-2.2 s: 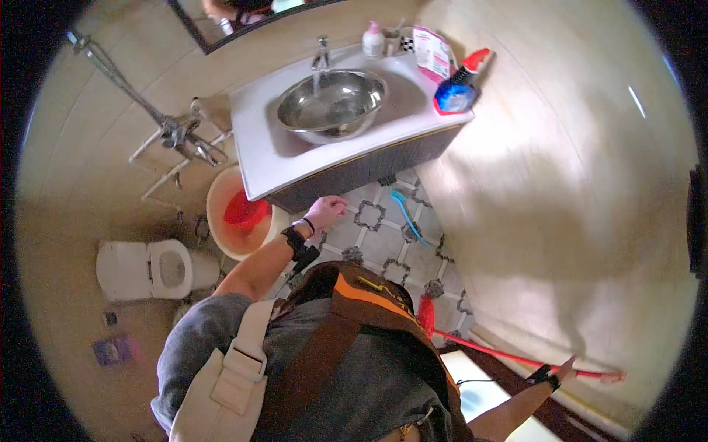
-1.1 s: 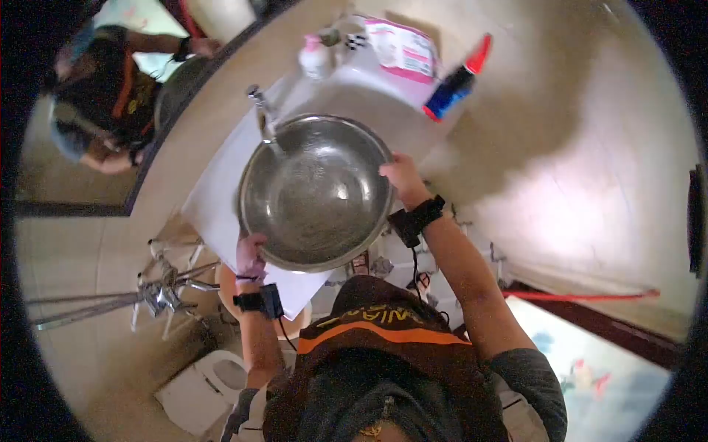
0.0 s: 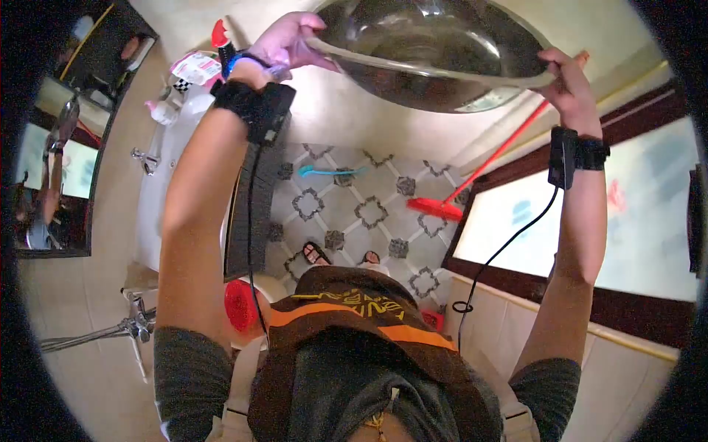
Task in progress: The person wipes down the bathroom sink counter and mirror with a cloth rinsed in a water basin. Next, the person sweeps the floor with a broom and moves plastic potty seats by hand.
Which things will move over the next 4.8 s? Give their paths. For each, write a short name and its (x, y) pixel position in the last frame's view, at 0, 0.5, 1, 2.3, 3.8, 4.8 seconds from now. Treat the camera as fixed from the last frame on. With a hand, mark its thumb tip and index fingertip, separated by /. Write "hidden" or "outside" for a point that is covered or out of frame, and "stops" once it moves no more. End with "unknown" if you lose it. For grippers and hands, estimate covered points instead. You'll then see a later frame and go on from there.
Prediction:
stainless steel basin: (429, 53) (445, 280) (471, 293) (370, 256) (136, 258) (144, 206)
red cloth: (192, 177) (192, 177) (192, 177) (192, 177) (192, 177) (188, 145)
left hand: (325, 18)/(336, 27) (386, 251)/(387, 248) (432, 226)/(431, 230) (348, 271)/(347, 269) (153, 301)/(153, 296) (154, 234)/(159, 230)
right hand: (539, 49)/(544, 46) (511, 318)/(510, 308) (519, 295)/(526, 289) (412, 227)/(413, 219) (212, 184)/(210, 176) (186, 134)/(188, 134)

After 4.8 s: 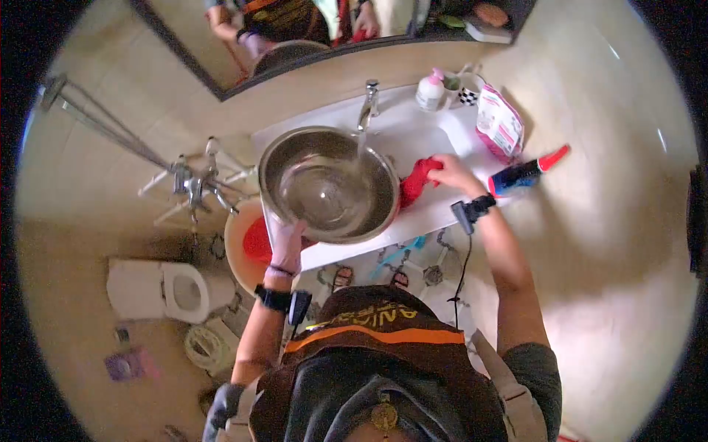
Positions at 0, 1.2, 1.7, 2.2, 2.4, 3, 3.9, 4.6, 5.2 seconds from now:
stainless steel basin: (329, 185) (366, 173) stops
red cloth: (417, 180) (283, 138) (270, 143) (279, 141) (303, 129) (404, 177) (299, 116) (192, 141) (209, 154)
left hand: (303, 216)/(310, 213) (285, 236)/(260, 223) (285, 237)/(262, 224) (282, 237)/(258, 224) (284, 238)/(261, 224) (285, 239)/(261, 222) (284, 237)/(261, 224) stops
right hand: (429, 175)/(428, 172) (249, 157)/(253, 140) (255, 157)/(246, 152) (298, 129)/(298, 124) (311, 109)/(309, 108) (409, 143)/(417, 140) (312, 58)/(319, 52) (186, 159)/(194, 154) (203, 157)/(220, 135)

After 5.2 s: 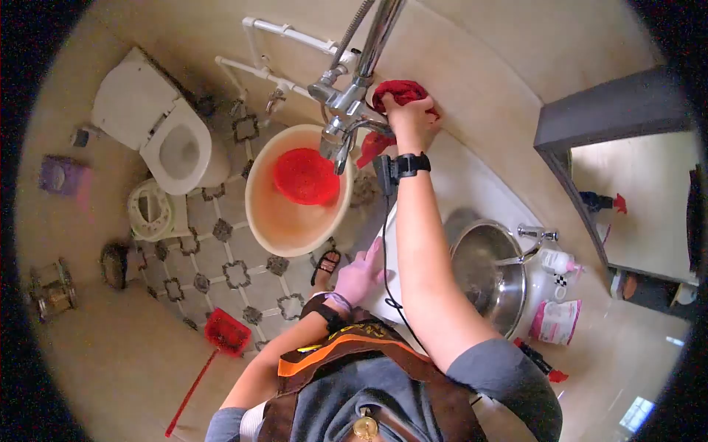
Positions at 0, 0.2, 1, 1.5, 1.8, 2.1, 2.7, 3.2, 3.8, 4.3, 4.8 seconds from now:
red cloth: (398, 102) (394, 96) (410, 110) (461, 172) (440, 167) (403, 192) (489, 278) (535, 270) hidden (609, 217) (603, 232)
right hand: (391, 95)/(433, 101) (388, 94)/(409, 103) (421, 111)/(429, 111) (479, 168)/(488, 169) (414, 175)/(447, 163) (406, 192)/(419, 188) (492, 272)/(510, 271) (540, 267)/(544, 247) unknown

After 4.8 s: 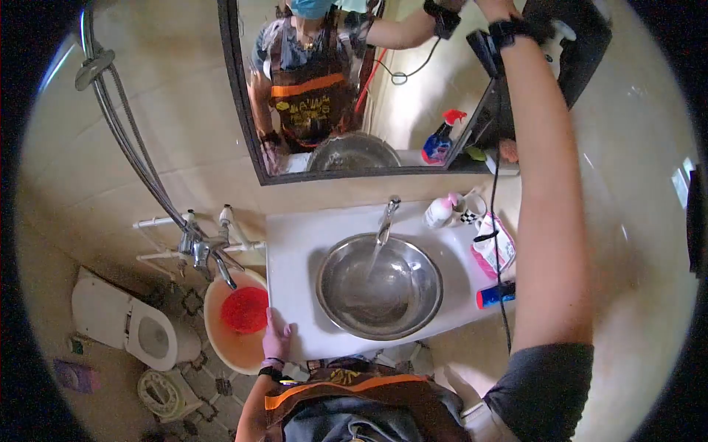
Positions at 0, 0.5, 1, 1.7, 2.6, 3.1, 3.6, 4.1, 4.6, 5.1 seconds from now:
red cloth: (344, 170) (382, 172) (395, 283) (398, 171) (302, 234) (395, 278) (343, 143) outside (297, 130) (361, 304)
left hand: (288, 327)/(265, 310) (287, 327)/(266, 308) (288, 327)/(266, 309) (289, 327)/(269, 311) (287, 327)/(265, 308) (288, 327)/(267, 308) (286, 331)/(280, 319) (282, 324)/(272, 312) (280, 330)/(262, 312) (338, 293)/(338, 283)
right hand: outside (388, 179)/(393, 164) (388, 271)/(399, 258) (420, 173)/(418, 166) (312, 238)/(308, 221) (372, 269)/(387, 265) (356, 164)/(350, 136) unknown

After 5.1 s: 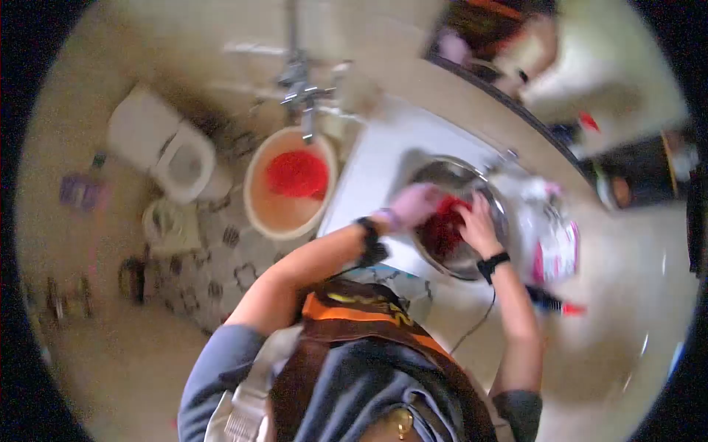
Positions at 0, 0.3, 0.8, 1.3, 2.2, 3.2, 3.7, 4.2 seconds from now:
stainless steel basin: (456, 218) (456, 218) (456, 218) (456, 218) (447, 226) (393, 274) (320, 268) (206, 192)
red cloth: (442, 225) (456, 206) (424, 183) (425, 194) (426, 212) (368, 262) (149, 231) (148, 313)
left hand: (433, 203)/(435, 193) (438, 198)/(432, 196) (433, 179)/(437, 189) unknown
right hand: (466, 220)/(463, 204) (456, 223)/(456, 208) (428, 186)/(428, 169) unknown

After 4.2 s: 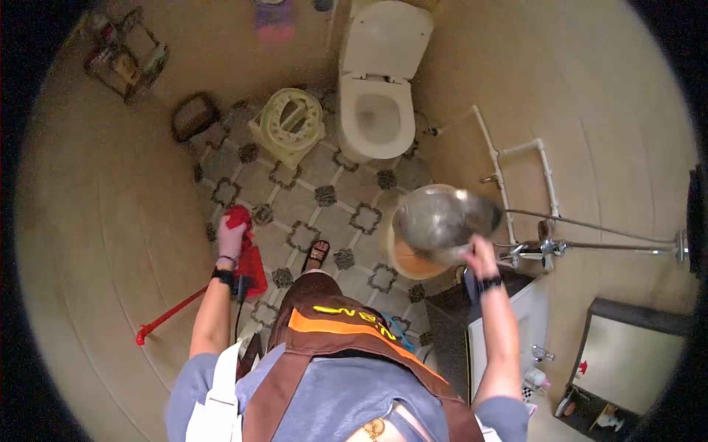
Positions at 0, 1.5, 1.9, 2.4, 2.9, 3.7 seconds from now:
stainless steel basin: (445, 222) (506, 378) (512, 385) (506, 363) (497, 363) (499, 366)
red cloth: (238, 221) (332, 222) (336, 221) (346, 217) (438, 237) (498, 318)
left hand: (244, 224)/(237, 216) (341, 215)/(335, 204) (343, 211)/(338, 200) (354, 212)/(351, 201) (440, 242)/(441, 231) (482, 327)/(490, 320)
right hand: (469, 239)/(469, 240) (486, 401)/(483, 400) (502, 400)/(507, 407) (506, 376)/(500, 375) (487, 385)/(483, 383) (482, 389)/(477, 388)

